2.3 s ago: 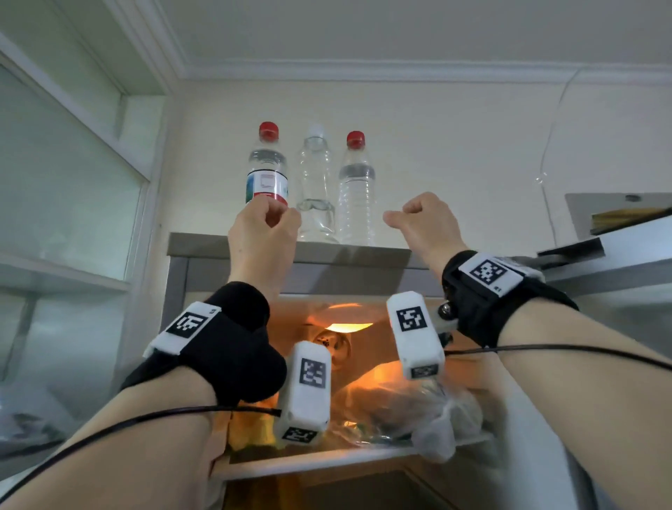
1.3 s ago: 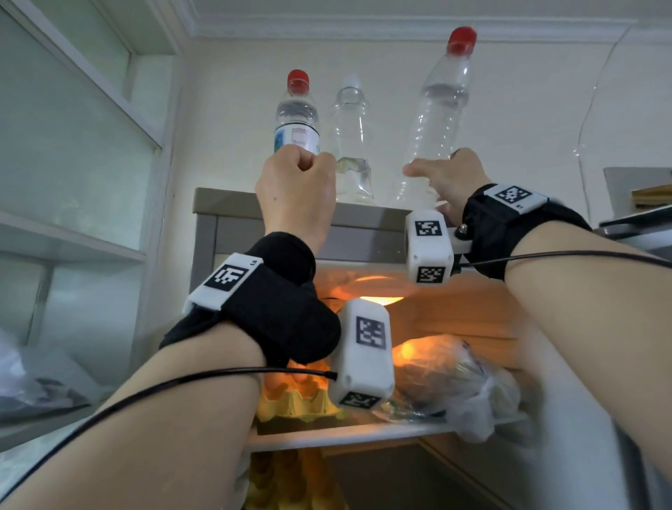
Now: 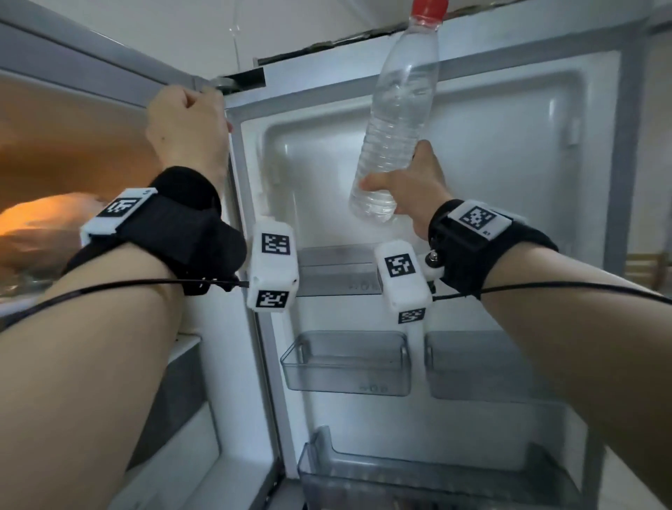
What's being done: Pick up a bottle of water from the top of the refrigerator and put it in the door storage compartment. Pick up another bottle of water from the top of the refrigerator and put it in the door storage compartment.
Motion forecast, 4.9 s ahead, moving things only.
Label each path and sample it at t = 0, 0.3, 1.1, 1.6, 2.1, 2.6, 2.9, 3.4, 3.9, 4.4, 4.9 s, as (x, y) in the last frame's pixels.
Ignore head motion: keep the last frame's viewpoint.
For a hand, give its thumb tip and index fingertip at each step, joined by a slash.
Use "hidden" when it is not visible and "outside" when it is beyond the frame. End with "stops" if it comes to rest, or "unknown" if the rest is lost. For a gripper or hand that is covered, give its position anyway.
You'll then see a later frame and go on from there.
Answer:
unlabeled ribbed water bottle with red cap: (401, 114) (462, 143) (455, 256) (454, 290) (456, 293) (455, 308) stops
left hand: (216, 105)/(208, 113) (276, 136)/(281, 144) (272, 187)/(275, 192) (278, 201)/(281, 208) (267, 215)/(270, 217) (174, 114)/(173, 123) outside outside outside outside outside
right hand: (355, 183)/(388, 156) (408, 205)/(442, 181) (429, 310)/(457, 282) (449, 345)/(475, 311) (427, 333)/(463, 305) (379, 146)/(378, 140) (234, 56)/(227, 45) outside outside outside outside

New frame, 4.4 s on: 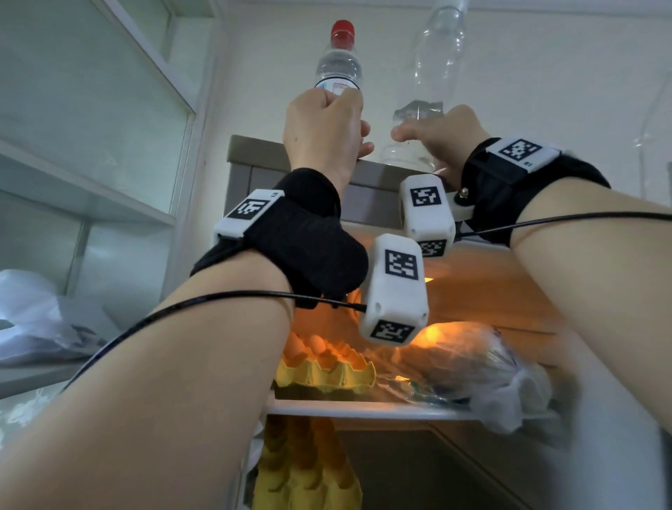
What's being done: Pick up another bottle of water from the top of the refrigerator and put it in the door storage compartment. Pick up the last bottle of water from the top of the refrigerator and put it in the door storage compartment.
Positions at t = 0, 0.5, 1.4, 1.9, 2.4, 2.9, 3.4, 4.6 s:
clear water bottle with white cap: (430, 84) (596, 4) hidden hidden hidden hidden hidden hidden
left hand: (350, 117)/(359, 117) (353, 119)/(358, 113) (669, 257)/outside outside outside outside outside (513, 138)/(524, 142)
right hand: (392, 132)/(414, 130) (492, 98)/(540, 86) outside unknown

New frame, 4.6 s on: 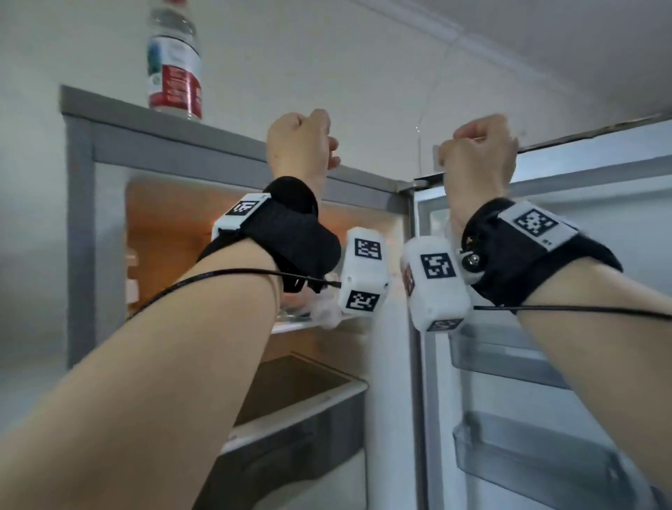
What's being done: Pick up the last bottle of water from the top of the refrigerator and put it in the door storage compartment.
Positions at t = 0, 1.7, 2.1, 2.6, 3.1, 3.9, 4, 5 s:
water bottle with red and white label: (174, 57) (216, 42) (278, 19) (381, 47) (455, 132) (499, 267) (501, 265) (498, 292)
left hand: (326, 134)/(330, 138) (208, 73)/(214, 79) (266, 59)/(278, 60) (368, 90)/(376, 72) (439, 165)/(444, 146) (482, 293)/(484, 278) (482, 293)/(485, 278) (479, 309)/(490, 306)
right hand: (455, 162)/(458, 138) (232, 98)/(223, 71) (291, 78)/(288, 41) (391, 101)/(392, 65) (467, 174)/(467, 143) (508, 302)/(520, 273) (508, 300)/(521, 273) (505, 304)/(518, 290)

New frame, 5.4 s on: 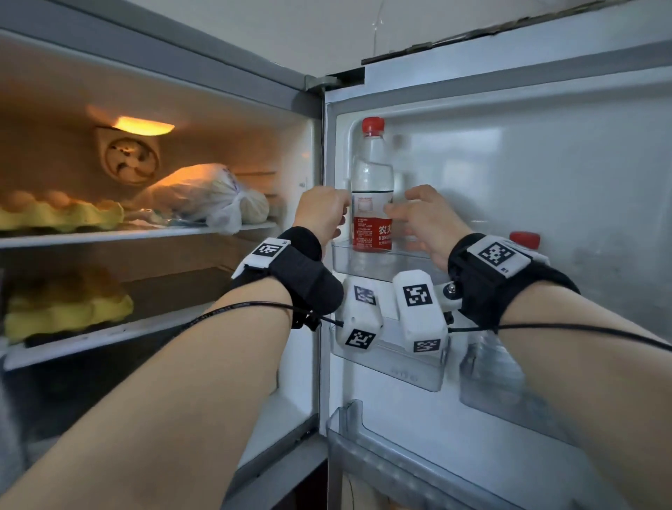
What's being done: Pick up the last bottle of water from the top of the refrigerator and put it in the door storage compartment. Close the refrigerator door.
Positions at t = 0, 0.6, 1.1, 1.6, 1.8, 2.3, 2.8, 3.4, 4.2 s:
upper refrigerator door: (483, 226) (483, 226) (483, 226) (483, 226) (483, 226) (539, 289) (545, 302) (385, 339) (211, 256)
left hand: (346, 205)/(353, 206) (373, 247)/(399, 246) (495, 452)/(478, 411) outside outside outside outside unknown
right hand: (386, 208)/(400, 195) (443, 237)/(439, 218) (605, 335)/(599, 325) outside outside outside outside outside outside

